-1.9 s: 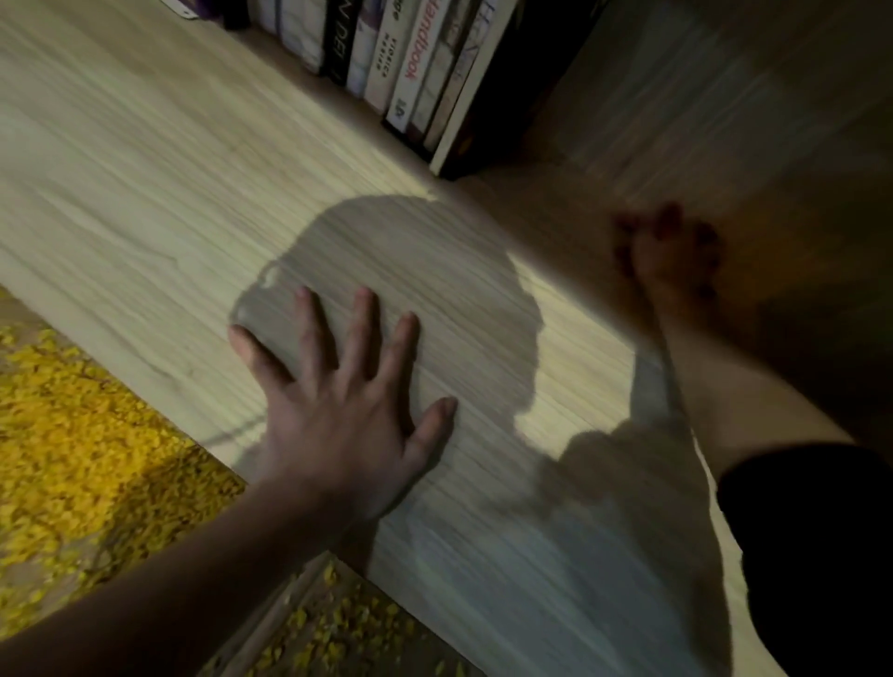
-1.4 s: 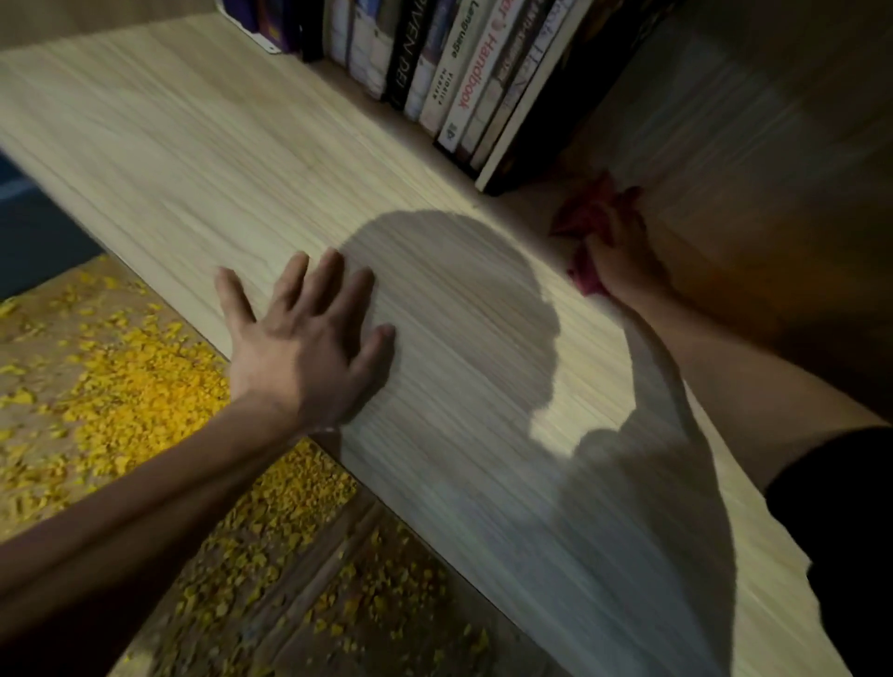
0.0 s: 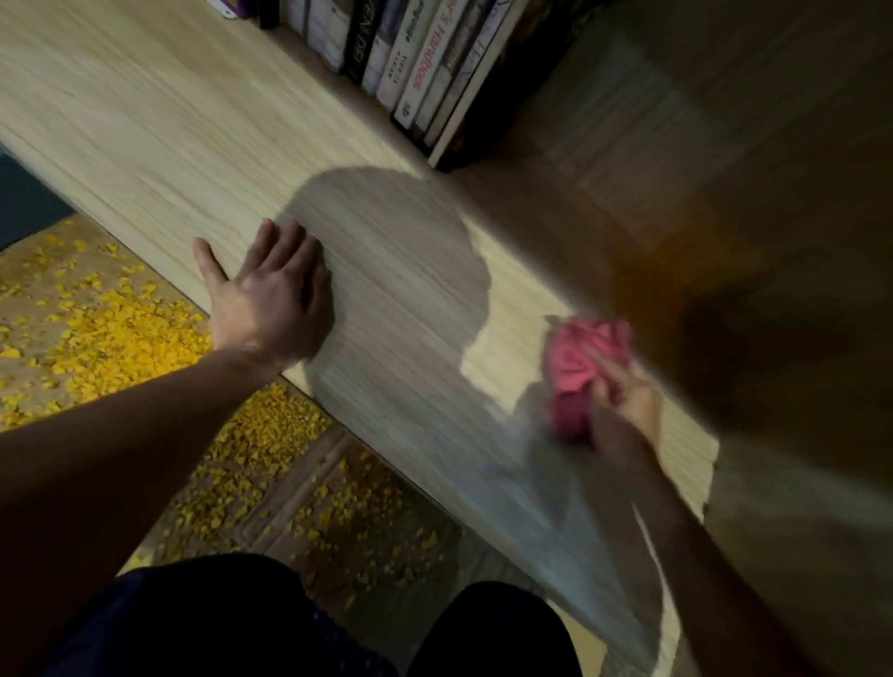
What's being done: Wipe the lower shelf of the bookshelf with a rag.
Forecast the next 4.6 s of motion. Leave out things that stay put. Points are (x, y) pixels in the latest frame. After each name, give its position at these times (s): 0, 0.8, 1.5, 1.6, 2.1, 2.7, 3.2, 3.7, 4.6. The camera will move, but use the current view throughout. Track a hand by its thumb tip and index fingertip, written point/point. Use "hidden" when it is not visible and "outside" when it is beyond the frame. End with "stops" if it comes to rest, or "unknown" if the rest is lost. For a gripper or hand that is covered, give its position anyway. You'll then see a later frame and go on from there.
pink rag: (586, 370) (645, 543) (380, 311) (380, 311) (441, 233) (406, 243) (275, 259) (151, 185) (324, 113)
left hand: (320, 262)/(309, 232) (320, 271)/(312, 255) (305, 263)/(295, 227) (287, 241)/(273, 205) (470, 238)/(461, 192) (436, 245)/(404, 193) (307, 261)/(260, 218) (196, 172)/(152, 132) (360, 120)/(350, 84)
right hand: (586, 382)/(589, 352) (612, 557)/(620, 524) (463, 305)/(487, 278) (468, 336)/(488, 308) (464, 327)/(484, 304) (464, 327)/(488, 300) (464, 331)/(486, 303) (352, 247)/(390, 218) (354, 243)/(394, 216)

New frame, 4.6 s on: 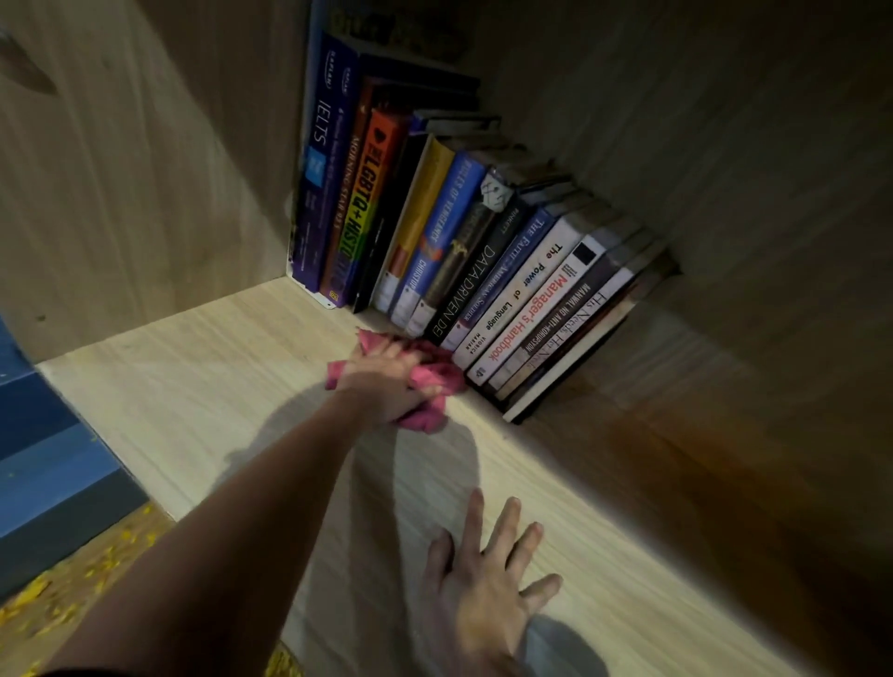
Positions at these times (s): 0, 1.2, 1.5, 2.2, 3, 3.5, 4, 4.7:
pink rag: (405, 377) (379, 354) (369, 347) (342, 345) (220, 343) (145, 402) (251, 510) (393, 620)
left hand: (441, 385)/(427, 349) (413, 368)/(406, 327) (408, 354)/(393, 315) (385, 345)/(372, 315) (268, 339)/(231, 304) (212, 398)/(149, 362) (320, 515)/(272, 450) (348, 538)/(309, 478)
right hand: (444, 520)/(479, 480) (394, 496)/(411, 454) (391, 502)/(410, 459) (389, 505)/(408, 460) (406, 499)/(412, 430) (412, 485)/(423, 445) (443, 635)/(420, 592) (396, 638)/(385, 573)

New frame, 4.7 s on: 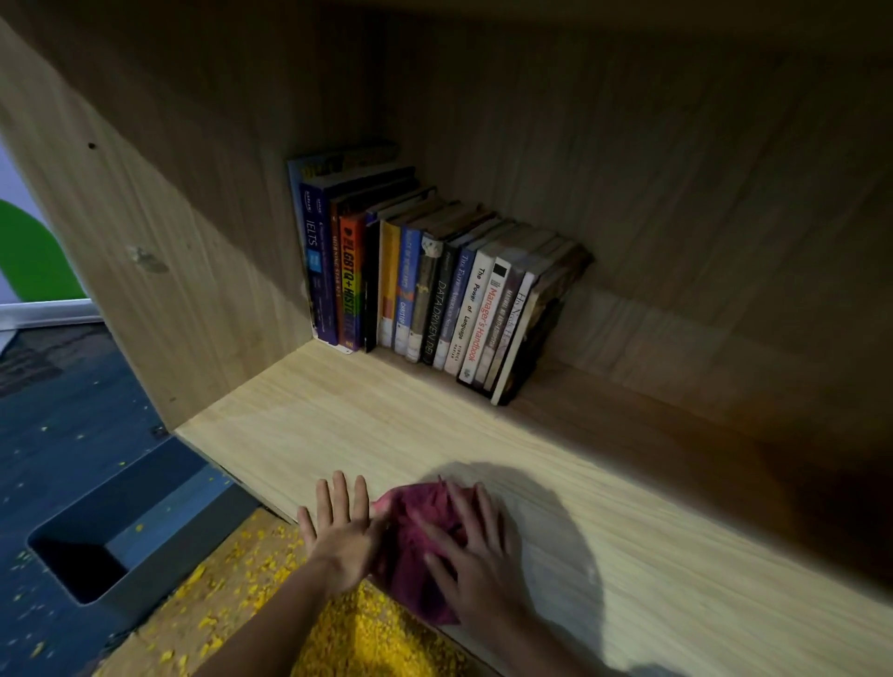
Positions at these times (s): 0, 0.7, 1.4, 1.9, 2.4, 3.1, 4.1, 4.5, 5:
pink rag: (421, 544) (490, 560) (481, 558) (593, 429) (527, 435) (439, 482) (239, 421) (292, 466) (480, 528)
left hand: (384, 500)/(352, 469) (414, 529)/(357, 471) (411, 512)/(356, 470) (383, 483)/(353, 460) (378, 486)/(360, 472) (464, 503)/(459, 493) (280, 424)/(254, 406) (340, 472)/(316, 444) (520, 582)/(510, 529)
right hand: (421, 549)/(408, 512) (460, 634)/(458, 580) (468, 627)/(457, 576) (567, 434)/(555, 418) (503, 444)/(511, 414) (484, 541)/(494, 512) (485, 545)/(493, 505) (480, 552)/(488, 524) (609, 573)/(611, 550)

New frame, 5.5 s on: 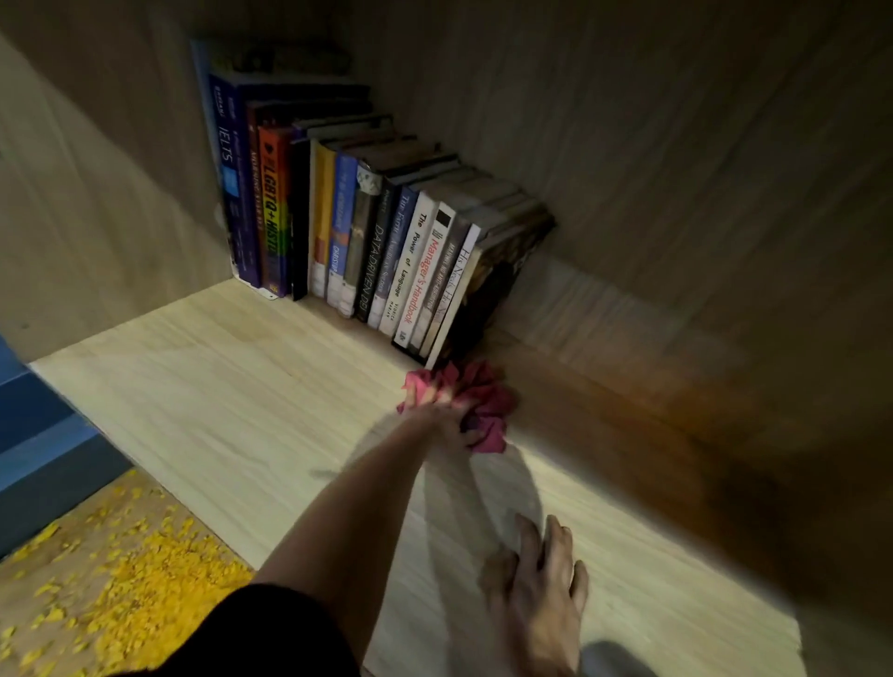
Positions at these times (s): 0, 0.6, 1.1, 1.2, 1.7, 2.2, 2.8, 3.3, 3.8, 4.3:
pink rag: (460, 402) (411, 508) (411, 514) (480, 541) (540, 607) (694, 647) (367, 577) (273, 513) (203, 473) outside
left hand: (481, 429)/(477, 387) (444, 574)/(445, 493) (375, 586)/(312, 480) (376, 569)/(324, 481) (371, 584)/(325, 487) (372, 597)/(326, 490) (450, 658)/(423, 504) (328, 516)/(324, 452) (245, 472)/(250, 428) (36, 410)/(14, 359)
right hand: (503, 559)/(514, 523) (517, 549)/(515, 516) (406, 585)/(427, 535) (492, 613)/(498, 543) (487, 630)/(502, 561) (601, 641)/(646, 578) (444, 592)/(442, 577) (425, 579)/(462, 546) (255, 544)/(300, 482) (245, 544)/(304, 549)

